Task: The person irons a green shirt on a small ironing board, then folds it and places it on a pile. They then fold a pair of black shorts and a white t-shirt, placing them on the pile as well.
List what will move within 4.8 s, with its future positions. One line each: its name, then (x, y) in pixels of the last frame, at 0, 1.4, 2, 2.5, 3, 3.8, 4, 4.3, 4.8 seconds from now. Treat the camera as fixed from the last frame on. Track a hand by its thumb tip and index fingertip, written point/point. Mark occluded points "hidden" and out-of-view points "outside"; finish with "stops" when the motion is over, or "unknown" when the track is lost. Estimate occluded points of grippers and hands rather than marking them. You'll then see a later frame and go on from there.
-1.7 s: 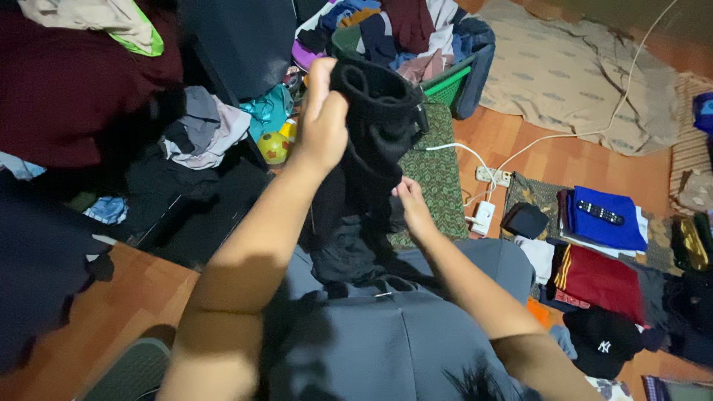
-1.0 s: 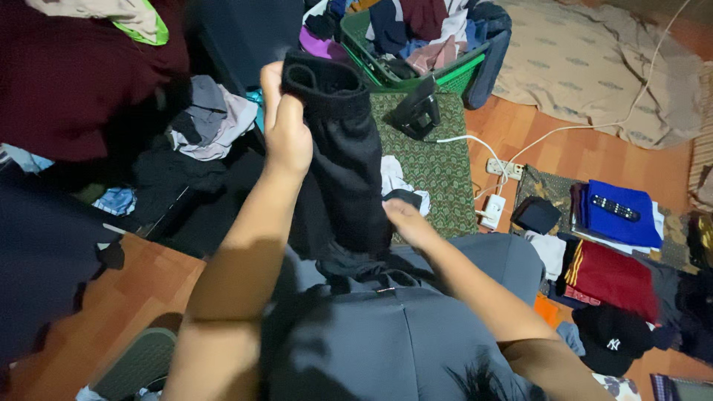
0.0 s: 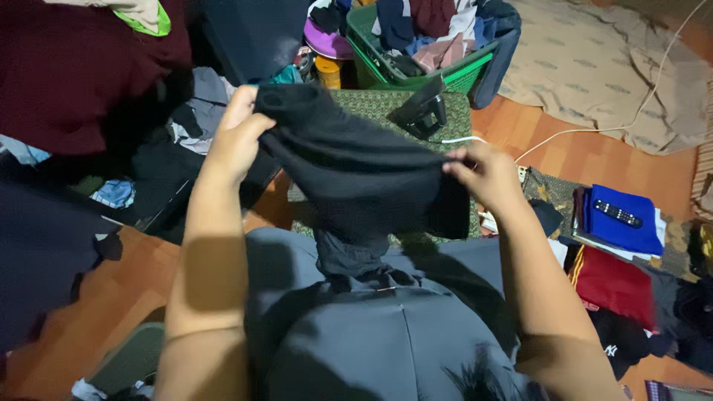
plain black shorts: (362, 167) (370, 209) (374, 191) (371, 189) (501, 178) (573, 386) (558, 395) (544, 385) hidden
black shorts with green print: (351, 254) (351, 254) (351, 254) (351, 254) (351, 254) (351, 254) (351, 254) (351, 254) (390, 229)
left hand: (270, 119)/(274, 101) (376, 275)/(389, 249) (358, 169)/(349, 158) (353, 200)/(330, 196) (469, 184)/(465, 158) (563, 296)/(555, 253) (564, 288)/(553, 248) (539, 276)/(529, 238) (409, 234)/(400, 205)
right hand: (446, 171)/(448, 161) (373, 222)/(359, 193) (401, 206)/(397, 188) (387, 183)/(394, 184) (544, 193)/(535, 165) outside/(604, 397) outside (579, 388)/outside (495, 212)/(512, 199)

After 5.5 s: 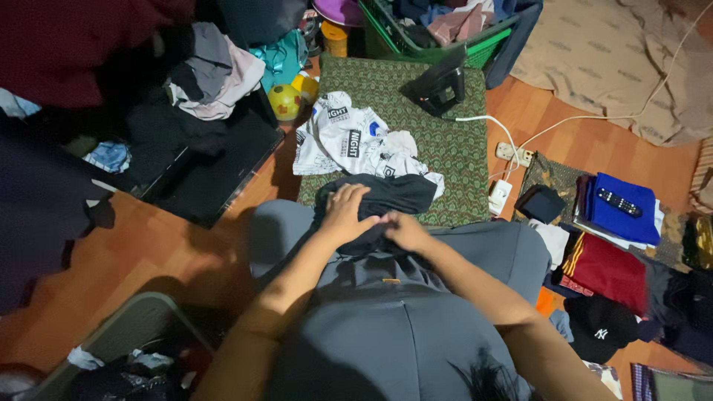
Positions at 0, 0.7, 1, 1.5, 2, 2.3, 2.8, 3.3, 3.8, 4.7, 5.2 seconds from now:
black shorts with green print: (379, 203) (390, 177) (383, 192) (374, 201) (378, 210) (375, 211) (399, 215) (393, 214) (405, 206) (429, 201) (406, 188)
left hand: (376, 220)/(368, 187) (385, 176)/(372, 146) (385, 191)/(389, 186) (370, 201)/(372, 165) (348, 187)/(340, 171) (356, 188)/(353, 177) (365, 197)/(367, 182) (362, 207)/(372, 191) (338, 180)/(369, 168) (320, 187)/(307, 185) (359, 163)/(372, 157)
right hand: (386, 231)/(382, 218) (404, 180)/(419, 119) (390, 182)/(405, 134) (394, 205)/(393, 172) (409, 187)/(403, 176) (404, 204)/(404, 183) (429, 187)/(408, 191) (429, 191)/(409, 189) (468, 178)/(428, 170) (529, 153)/(522, 149) (461, 189)/(457, 178)

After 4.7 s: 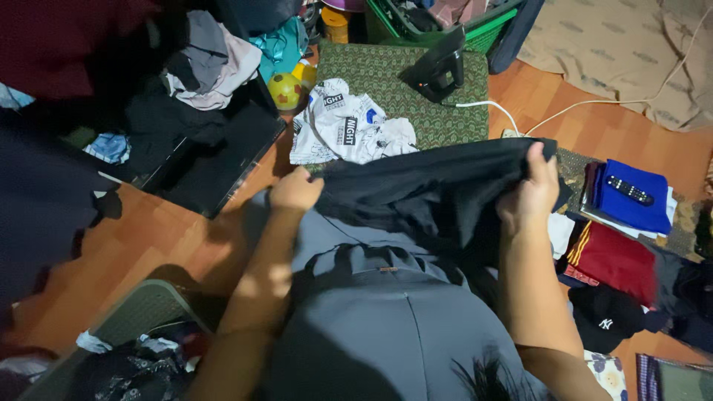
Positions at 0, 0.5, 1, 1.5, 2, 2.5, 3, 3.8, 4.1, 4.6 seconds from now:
black shorts with green print: (429, 195) (406, 182) (421, 183) (405, 201) (416, 211) (385, 157) (395, 132) (395, 191) (388, 123) (414, 119)
left hand: (320, 181)/(308, 179) (357, 157)/(371, 151) (394, 224)/(382, 177) (361, 175)/(388, 185) (384, 202)/(406, 207) (284, 114)/(294, 117) (412, 158)/(399, 144) (328, 155)/(343, 143) (283, 52)/(300, 48) (397, 136)/(406, 87)
right hand: (531, 145)/(525, 142) (462, 183)/(459, 172) (408, 192)/(447, 155) (395, 216)/(390, 204) (428, 176)/(413, 170) (506, 175)/(505, 159) (393, 186)/(381, 157) (466, 186)/(469, 172) (476, 78)/(493, 63) (429, 124)/(440, 106)

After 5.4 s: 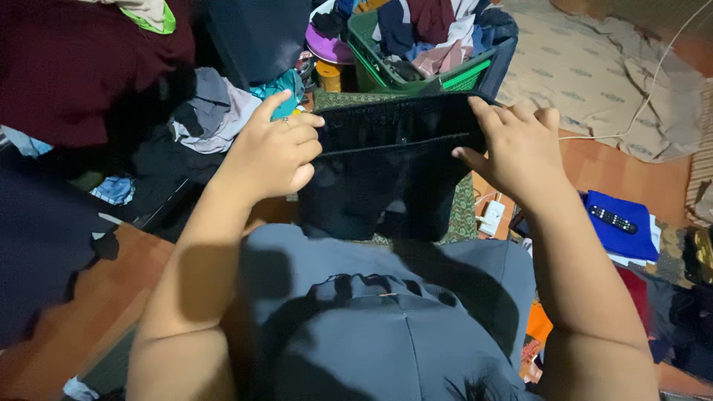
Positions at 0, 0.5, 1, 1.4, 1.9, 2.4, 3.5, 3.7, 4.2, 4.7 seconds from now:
black shorts with green print: (384, 167) (398, 164) (391, 180) (401, 212) (390, 167) (392, 171) (387, 212) (386, 214) (369, 213) (373, 195)
left hand: (309, 163)/(307, 157) (330, 124)/(316, 116) (312, 151)/(289, 130) (388, 153)/(407, 117) (358, 141)/(369, 96) (340, 102)/(344, 79) (370, 273)/(380, 256) (374, 274)/(383, 257) (376, 277)/(389, 253) (365, 195)/(358, 179)
right hand: (457, 156)/(473, 101) (480, 113)/(502, 98) (496, 149)/(526, 131) (399, 135)/(437, 82) (421, 165)/(425, 137) (441, 120)/(441, 103) (425, 207)/(414, 217) (428, 196)/(425, 195) (378, 224)/(378, 214) (415, 211)/(392, 210)

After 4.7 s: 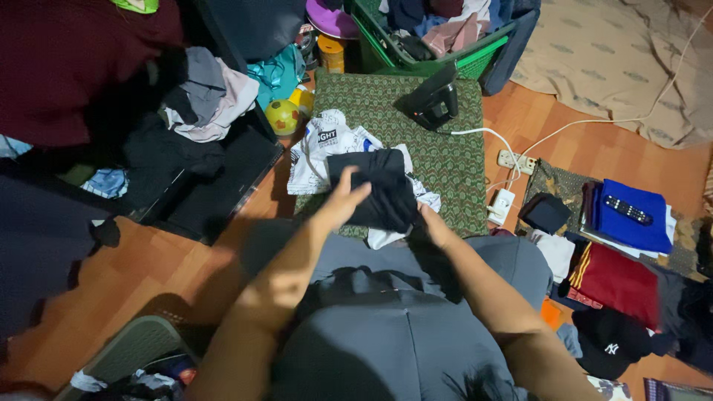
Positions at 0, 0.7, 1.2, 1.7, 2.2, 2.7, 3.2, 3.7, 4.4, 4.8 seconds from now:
black shorts with green print: (375, 192) (373, 185) (494, 167) (647, 343) (579, 391) (583, 387) (591, 372) (546, 394) hidden hidden
white printed shorts: (323, 147) (323, 147) (323, 147) (323, 147) (323, 147) (323, 147) (323, 147) (323, 147) (382, 172) (432, 199)
left hand: (369, 189)/(361, 172) (352, 211)/(332, 201) (415, 180)/(413, 184) (564, 281)/(562, 277) (595, 322)/(588, 321) (587, 310)/(582, 310) (580, 301)/(575, 300) (490, 240)/(486, 232) (412, 234)/(412, 202) (432, 183)/(433, 161)
right hand: (421, 205)/(397, 204) (398, 187)/(407, 184) (515, 174)/(512, 153) (635, 363)/(657, 348) outside outside/(557, 396) (542, 365)/(577, 363) (587, 294)/(595, 289) (431, 213)/(431, 200) (501, 172)/(495, 153)

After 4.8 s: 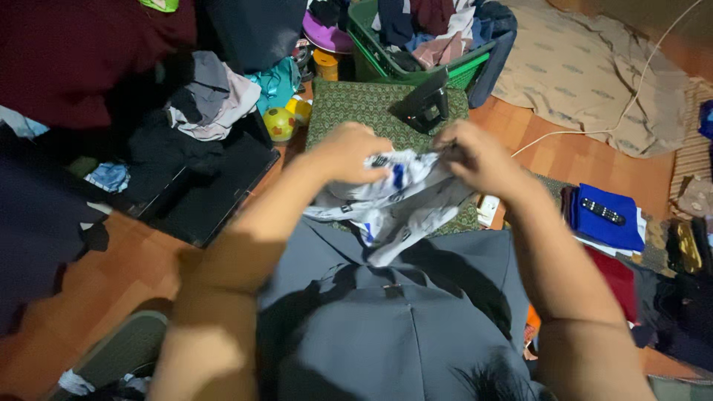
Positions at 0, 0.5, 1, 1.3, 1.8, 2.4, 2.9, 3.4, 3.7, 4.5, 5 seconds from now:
white printed shorts: (396, 198) (383, 157) (374, 146) (382, 142) (384, 162) (368, 134) (344, 137) (348, 127) (352, 137) (381, 213) (374, 222)
left hand: (384, 177)/(385, 156) (326, 110)/(325, 92) (308, 70)/(300, 58) (301, 53)/(294, 18) (387, 63)/(404, 36) (330, 19)/(329, 6) (249, 35)/(249, 22) (231, 74)/(226, 44) (267, 64)/(264, 46) (366, 279)/(375, 260) (382, 293)/(387, 278)
right hand: (445, 165)/(438, 145) (469, 132)/(470, 110) (486, 89)/(509, 70) (512, 65)/(528, 35) (387, 50)/(413, 2) (407, 181)/(382, 185) (437, 157)/(427, 137) (477, 133)/(481, 124) (460, 120)/(467, 118) (437, 196)/(434, 194) (383, 179)/(391, 178)

